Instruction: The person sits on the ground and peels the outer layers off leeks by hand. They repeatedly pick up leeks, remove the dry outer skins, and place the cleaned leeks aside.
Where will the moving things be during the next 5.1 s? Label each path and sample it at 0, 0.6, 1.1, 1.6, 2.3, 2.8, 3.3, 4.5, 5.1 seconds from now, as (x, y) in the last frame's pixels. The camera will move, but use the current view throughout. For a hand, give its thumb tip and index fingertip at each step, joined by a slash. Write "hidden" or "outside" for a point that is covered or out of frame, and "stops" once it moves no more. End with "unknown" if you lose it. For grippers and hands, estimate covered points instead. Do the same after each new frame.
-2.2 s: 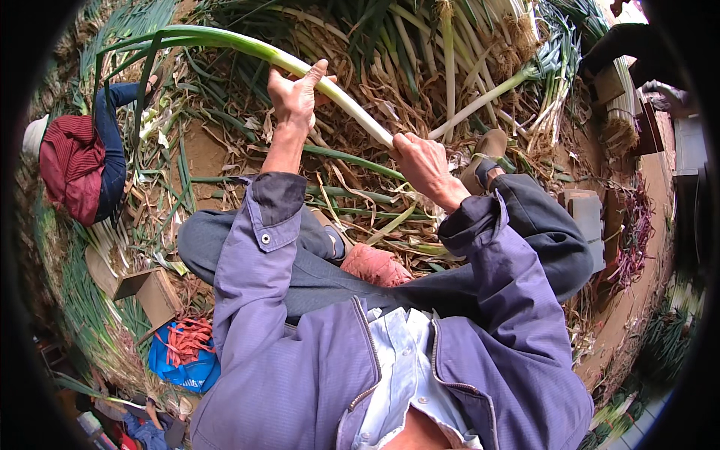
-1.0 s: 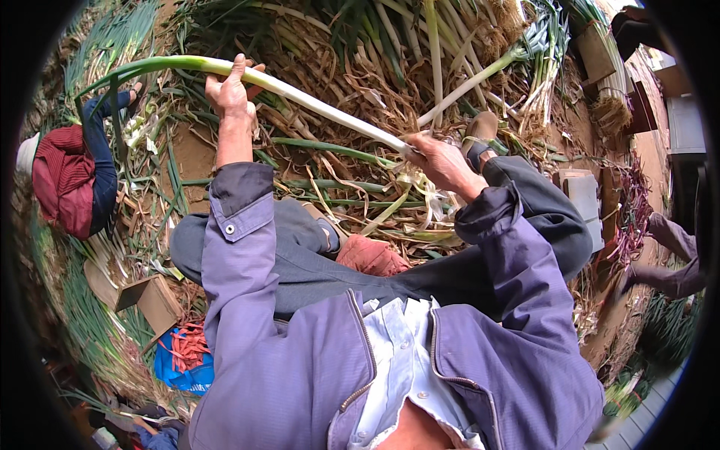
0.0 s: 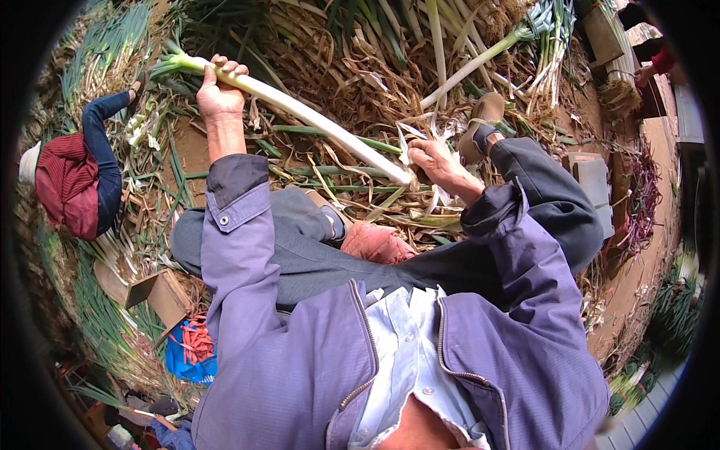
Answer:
long leek with drooping leaves: (287, 103) (314, 75) outside hidden hidden hidden hidden hidden hidden
thick leek with broad green leaves: hidden hidden (292, 101) (297, 115) (319, 113) (330, 120) (335, 104) (354, 115) (330, 94)
handful of loose leek leaves: hidden hidden hidden (421, 165) (488, 96) (484, 108) hidden hidden hidden
left hand: (202, 65)/(219, 55) (281, 35)/(299, 30) (348, 137)/(338, 129) (344, 149)/(333, 150) (359, 133)/(355, 134) (380, 155)/(373, 156) (389, 131)/(383, 132) (318, 86)/(314, 80) (293, 48)/(287, 47)
right hand: (409, 149)/(409, 158) (376, 147)/(379, 136) outside (407, 184)/(408, 164) (456, 98)/(466, 93) (483, 76)/(485, 74) (428, 196)/(430, 187) (391, 146)/(399, 147) (347, 112)/(355, 111)

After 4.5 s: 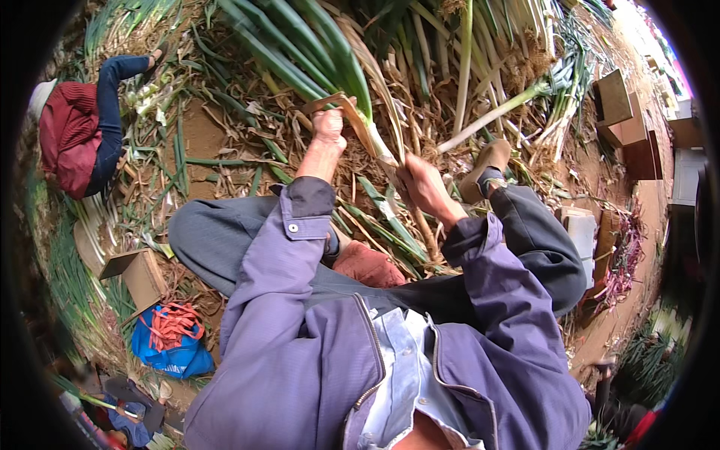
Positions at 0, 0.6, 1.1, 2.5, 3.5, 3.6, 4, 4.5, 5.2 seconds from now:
thick leek with broad green leaves: (371, 137) (356, 113) (313, 84) (357, 91) (274, 81) (299, 95) (320, 100) (253, 79) (310, 84)
long strip of leek skin: hidden hidden hidden hidden hidden hidden (364, 190) (392, 219) hidden
left hand: (342, 101)/(340, 95) (334, 60)/(327, 58) (279, 33)/(278, 25) (344, 51)/(328, 40) (215, 15)/(238, 17) (255, 25)/(277, 35) (312, 20)/(313, 34) (205, 4)/(199, 16) (277, 11)/(295, 21)
right hand: (402, 175)/(409, 177) (372, 136)/(380, 136) (415, 184)/(420, 164) (364, 71)/(365, 73) (330, 135)/(335, 134) (323, 114)/(325, 118) (371, 167)/(375, 166) (441, 274)/(440, 271) (303, 123)/(325, 118)

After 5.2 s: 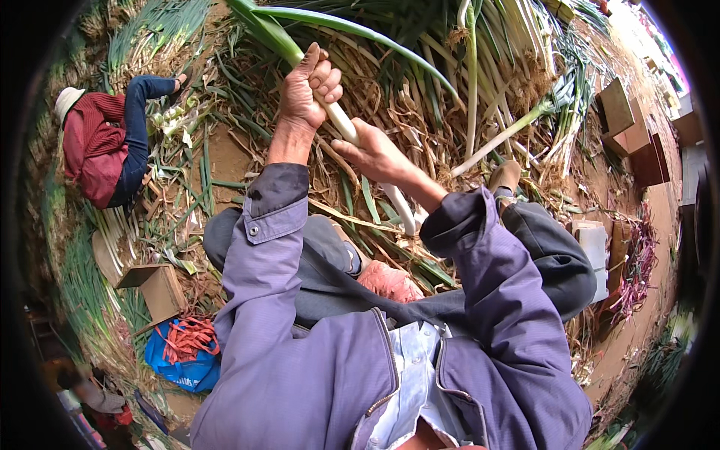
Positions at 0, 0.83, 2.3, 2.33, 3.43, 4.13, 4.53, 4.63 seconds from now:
thick leek with broad green leaves: (335, 112) (351, 135) (339, 132) (338, 132) (510, 20) hidden hidden hidden
slender pale green leek: hidden hidden hidden hidden (307, 134) (358, 144) (382, 175) (389, 169)
left hand: (308, 47)/(323, 56) (314, 72)/(342, 69) (301, 73)/(306, 91) (300, 75)/(306, 92) (340, 158)/(319, 159) (403, 177)/(402, 175) (361, 152)/(364, 153) (371, 150)/(376, 149)
right hand: (332, 146)/(350, 142) (378, 163)/(371, 182) (411, 210)/(414, 200) (410, 212)/(414, 202) (497, 40)/(505, 30) (399, 168)/(409, 170) (417, 195)/(422, 196) (397, 166)/(404, 166)

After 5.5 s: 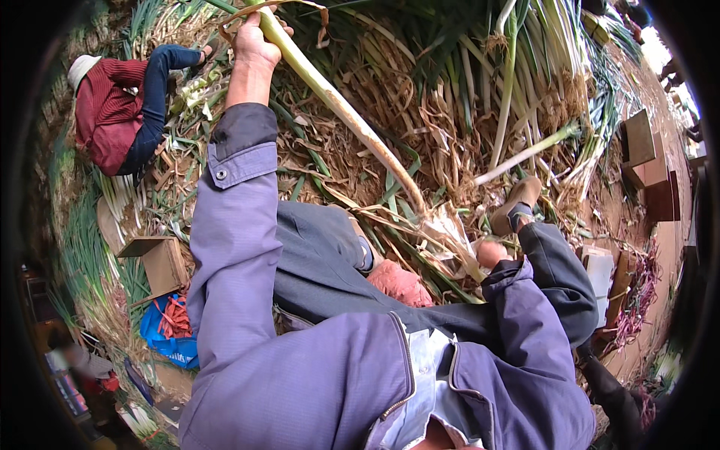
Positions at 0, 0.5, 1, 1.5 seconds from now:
slender pale green leek: (326, 92) (356, 121) (395, 125) (388, 136)
outer leek leaf with pale sheath: hidden (275, 38) (460, 158) (481, 203)
left hand: (263, 8)/(282, 5) (316, 58)/(322, 60) (448, 207)/(443, 213) (360, 94)/(369, 103)
right hand: (476, 252)/(479, 252) (392, 188)/(399, 194) (420, 182)/(433, 162) (424, 192)/(422, 172)

